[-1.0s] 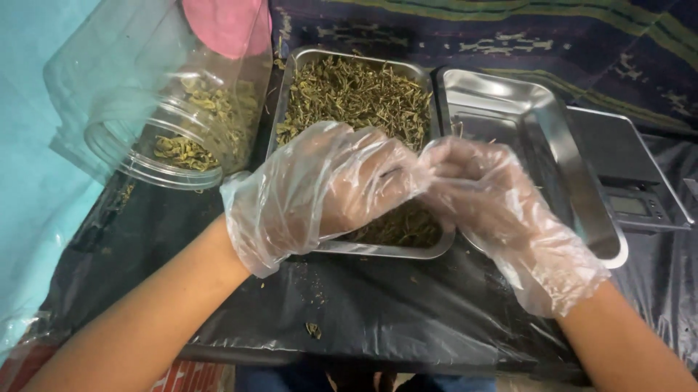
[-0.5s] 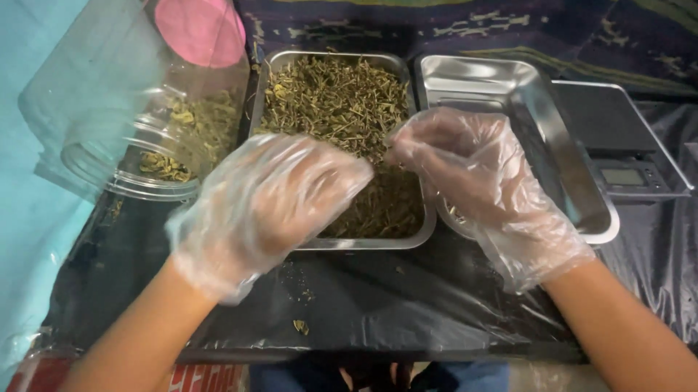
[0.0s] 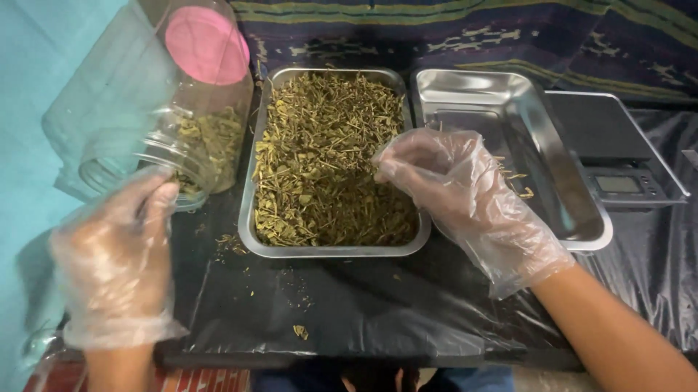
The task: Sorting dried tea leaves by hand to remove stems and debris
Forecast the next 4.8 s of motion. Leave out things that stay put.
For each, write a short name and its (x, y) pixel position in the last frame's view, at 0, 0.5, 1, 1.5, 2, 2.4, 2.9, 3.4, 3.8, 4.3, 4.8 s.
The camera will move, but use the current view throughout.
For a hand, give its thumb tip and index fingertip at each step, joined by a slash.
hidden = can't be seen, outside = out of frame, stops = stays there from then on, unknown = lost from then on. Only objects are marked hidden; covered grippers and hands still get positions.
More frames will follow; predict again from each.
thin brown tea stem: hidden hidden hidden (374, 164) (384, 156) (405, 141) (407, 130) (473, 147) hidden hidden hidden
left hand: (170, 183)/(160, 176) (184, 198)/(179, 245) (360, 121)/(344, 145) (360, 182)/(370, 161) (361, 167)/(357, 153) (341, 174)/(338, 164) (342, 171)/(338, 160) (343, 154)/(339, 141) (326, 160)/(321, 148) (323, 142)/(318, 130) (349, 158)/(349, 128)
right hand: (378, 171)/(376, 172) (432, 201)/(386, 160) (408, 189)/(372, 171) (383, 169)/(388, 173) (413, 141)/(408, 143) (416, 139)/(427, 152) (425, 120)/(434, 140) (487, 143)/(491, 146) (491, 136)/(487, 146) (340, 189)/(346, 178) (385, 160)/(382, 151)

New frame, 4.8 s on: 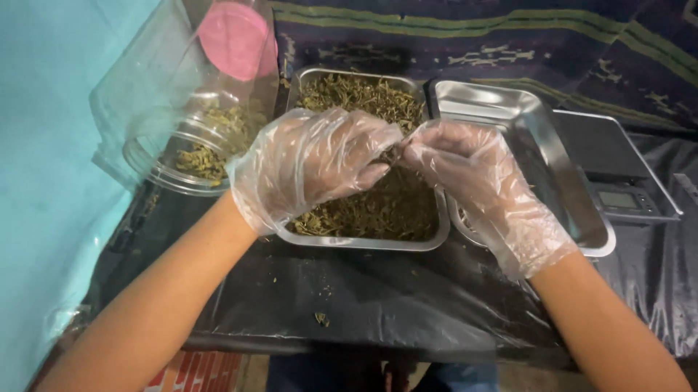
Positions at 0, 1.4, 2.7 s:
left hand: (388, 153)/(392, 125) (384, 133)/(371, 135) (359, 123)/(364, 110)
right hand: (419, 159)/(415, 151) (387, 221)/(378, 205) (368, 218)/(344, 197)

